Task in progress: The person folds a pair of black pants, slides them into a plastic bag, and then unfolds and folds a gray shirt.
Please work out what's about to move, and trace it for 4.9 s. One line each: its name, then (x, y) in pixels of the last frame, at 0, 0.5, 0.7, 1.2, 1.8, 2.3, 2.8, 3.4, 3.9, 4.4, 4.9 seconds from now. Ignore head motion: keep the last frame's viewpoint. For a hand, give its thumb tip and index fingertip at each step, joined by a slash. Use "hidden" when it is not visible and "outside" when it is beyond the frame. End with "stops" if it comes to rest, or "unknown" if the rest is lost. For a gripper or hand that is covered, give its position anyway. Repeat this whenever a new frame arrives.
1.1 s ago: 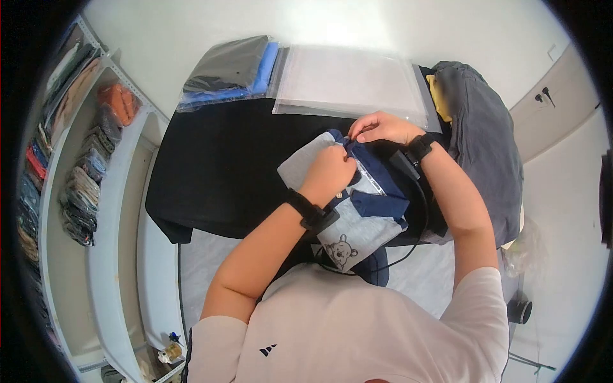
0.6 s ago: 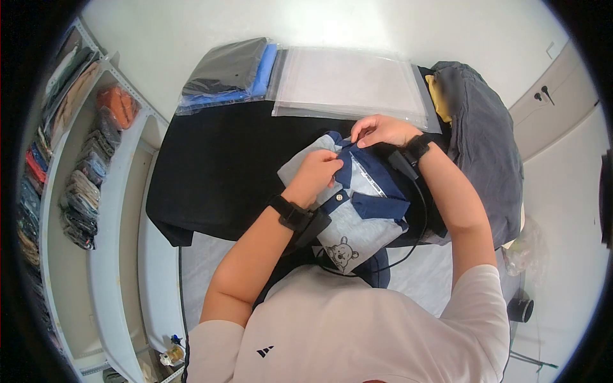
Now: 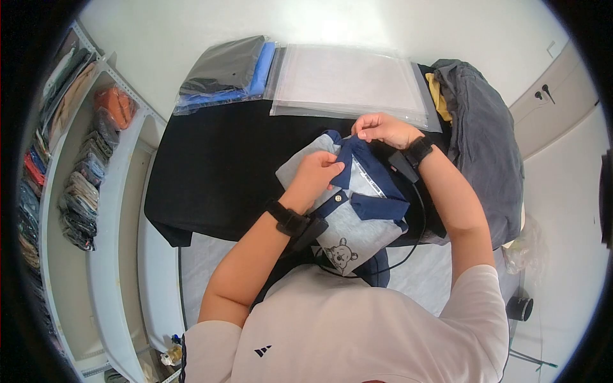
gray polo shirt with navy collar: (346, 200) (346, 200) (346, 200) (346, 199) (347, 201) (345, 202) (341, 205) (330, 192) (315, 175) (316, 149) (380, 184)
left hand: (343, 161)/(343, 169) (345, 171)/(340, 184) (343, 167)/(342, 177) (340, 167)/(339, 177) (344, 163)/(335, 169) (331, 192)/(333, 161) (315, 254)/(345, 222) (328, 224)/(336, 201) (313, 193)/(312, 188) (280, 194)/(257, 169) (359, 198)/(358, 166)
right hand: (359, 138)/(357, 137) (357, 130)/(352, 134) (366, 136)/(363, 140) (361, 146)/(349, 145) (353, 151)/(341, 139) (349, 162)/(332, 143) (401, 240)/(379, 201) (374, 206)/(362, 196) (335, 172)/(309, 160) (336, 166)/(331, 141) (385, 209)/(384, 185)

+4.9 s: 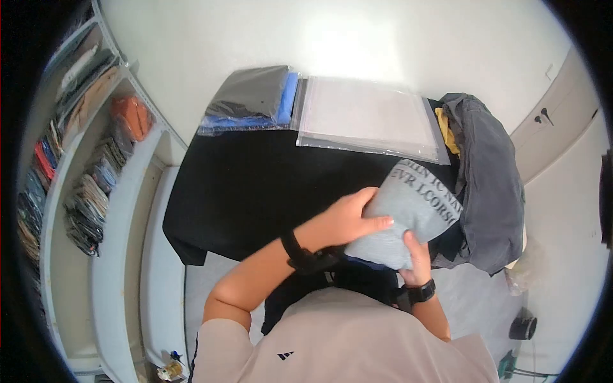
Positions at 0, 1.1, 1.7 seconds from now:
gray polo shirt with navy collar: (402, 213) (449, 201) (491, 226)
clear plastic bag: (366, 117) (376, 120) (383, 181)
left hand: (386, 224)/(383, 197) (330, 144)/(321, 140) (369, 198)/(368, 187)
right hand: (406, 234)/(403, 214) (455, 212)/(444, 201) (492, 243)/(482, 229)

